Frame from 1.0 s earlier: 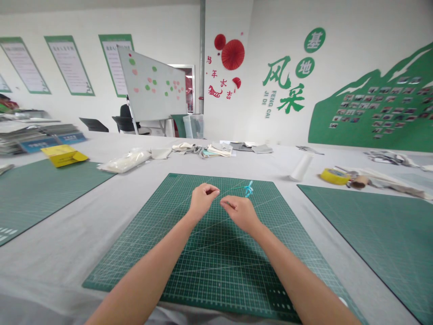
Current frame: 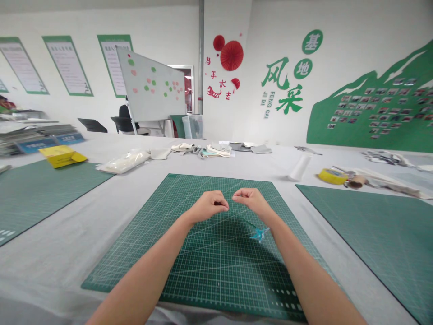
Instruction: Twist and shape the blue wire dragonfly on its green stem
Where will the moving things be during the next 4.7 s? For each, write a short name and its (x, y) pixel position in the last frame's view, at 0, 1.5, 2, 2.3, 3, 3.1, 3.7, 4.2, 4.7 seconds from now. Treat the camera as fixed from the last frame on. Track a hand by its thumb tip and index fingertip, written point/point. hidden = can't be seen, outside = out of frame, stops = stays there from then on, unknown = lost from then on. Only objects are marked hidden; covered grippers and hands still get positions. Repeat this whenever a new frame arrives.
blue wire dragonfly on green stem: (257, 232) hidden (256, 225) (262, 232) (247, 183) (247, 183) (255, 200) (263, 217) (249, 184)
left hand: (228, 209)/(230, 212) (224, 200)/(228, 204) (227, 205)/(231, 209) (229, 207)/(233, 210) (218, 190)/(219, 191) (217, 190)/(218, 191) (222, 200)/(227, 202) (228, 204)/(231, 205) (220, 192)/(221, 191)
right hand: (233, 198)/(234, 201) (231, 195)/(227, 199) (235, 196)/(235, 199) (236, 199)/(237, 201) (224, 203)/(224, 206) (224, 203)/(223, 206) (233, 195)/(229, 199) (235, 197)/(235, 199) (225, 204)/(226, 207)

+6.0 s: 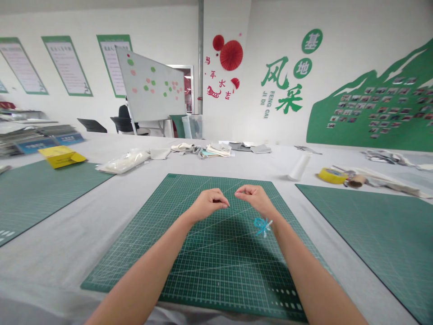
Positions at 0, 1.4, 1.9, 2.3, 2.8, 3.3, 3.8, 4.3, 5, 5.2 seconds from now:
blue wire dragonfly on green stem: (260, 225) hidden (260, 223) (258, 194) (247, 177) (245, 175) (247, 178) (248, 182) (251, 189) (251, 189)
left hand: (228, 206)/(231, 208) (221, 199)/(225, 201) (228, 203)/(230, 206) (224, 195)/(225, 196) (221, 190)/(221, 191) (219, 190)/(219, 190) (220, 191)/(221, 191) (220, 195)/(222, 194) (224, 200)/(225, 200) (224, 201)/(225, 200)
right hand: (236, 194)/(237, 197) (232, 195)/(230, 198) (235, 194)/(236, 197) (230, 199)/(232, 201) (223, 205)/(224, 207) (235, 202)/(231, 198) (224, 198)/(221, 185) (221, 198)/(222, 190) (223, 203)/(224, 199) (226, 202)/(226, 202)

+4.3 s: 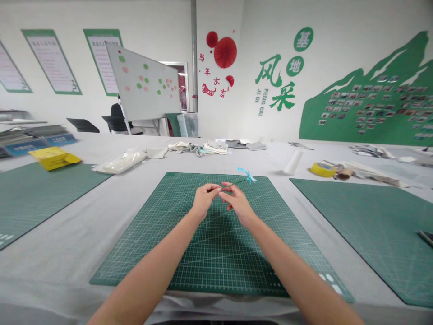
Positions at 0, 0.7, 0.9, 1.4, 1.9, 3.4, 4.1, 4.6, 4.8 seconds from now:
blue wire dragonfly on green stem: (246, 177) (249, 183) (248, 184) (236, 171) (240, 174) (245, 181) (246, 181) (245, 181) (242, 180)
left hand: (221, 190)/(222, 189) (224, 195)/(225, 194) (224, 195)/(225, 195) (218, 188)/(218, 187) (220, 190)/(221, 189) (226, 196)/(228, 200) (226, 196)/(228, 199) (224, 195)/(226, 197) (221, 194)/(223, 195)
right hand: (221, 192)/(221, 185) (224, 197)/(224, 193) (225, 196)/(225, 197) (232, 197)/(230, 198) (232, 197)/(230, 183) (229, 194)/(229, 197) (229, 194)/(228, 198) (228, 194)/(227, 198) (226, 197)/(224, 200)

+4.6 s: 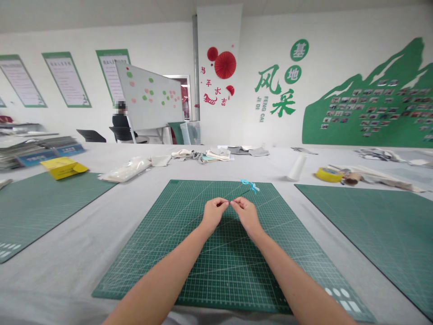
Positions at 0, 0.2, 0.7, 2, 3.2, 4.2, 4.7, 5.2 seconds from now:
blue wire dragonfly on green stem: (249, 188) (246, 187) (254, 200) (255, 193) (257, 232) (252, 195) (258, 212) (265, 234)
left hand: (228, 203)/(230, 205) (225, 201)/(227, 203) (225, 201)/(227, 203) (226, 199)/(228, 200) (230, 209)/(234, 214) (223, 199)/(227, 201) (230, 204)/(233, 207) (234, 209)/(238, 213)
right hand: (232, 202)/(232, 206) (230, 204)/(228, 208) (233, 204)/(230, 206) (231, 205)/(232, 208) (238, 203)/(239, 206) (230, 207)/(228, 212) (240, 200)/(235, 201) (240, 204)/(242, 205)

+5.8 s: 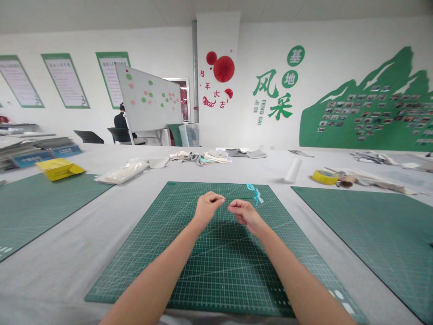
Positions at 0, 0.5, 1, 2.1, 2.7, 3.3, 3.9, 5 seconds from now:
blue wire dragonfly on green stem: (254, 195) (248, 197) hidden (248, 194) (256, 208) (266, 228) (247, 197) (269, 224)
left hand: (224, 201)/(226, 201) (220, 200)/(223, 202) (227, 207)/(231, 211) (220, 200)/(222, 202) (227, 207)/(230, 211) (231, 210)/(233, 213) (220, 202)/(224, 204) (232, 211)/(234, 213)
right hand: (228, 208)/(231, 210) (229, 206)/(224, 208) (237, 200)/(233, 201) (225, 212)/(224, 216) (234, 204)/(230, 206) (236, 207)/(237, 210) (225, 211)/(224, 217) (237, 207)/(238, 210)

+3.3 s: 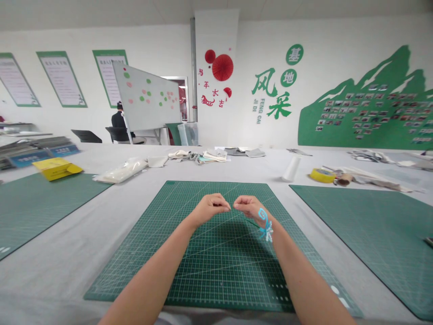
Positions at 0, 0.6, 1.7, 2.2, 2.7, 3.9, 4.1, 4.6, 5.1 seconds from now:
blue wire dragonfly on green stem: (264, 226) (245, 196) (267, 222) (247, 190) (244, 184) (249, 189) (246, 187) (238, 182) (233, 179)
left hand: (229, 209)/(231, 211) (219, 201)/(222, 203) (230, 209)/(232, 211) (220, 200)/(222, 200) (221, 198)/(221, 197) (225, 202)/(227, 204) (226, 204)/(228, 205) (227, 206)/(229, 200) (226, 201)/(225, 201)
right hand: (234, 205)/(236, 208) (224, 209)/(222, 215) (235, 205)/(236, 208) (225, 209)/(225, 214) (227, 209)/(225, 213) (228, 201)/(227, 202) (228, 202)/(228, 206) stops

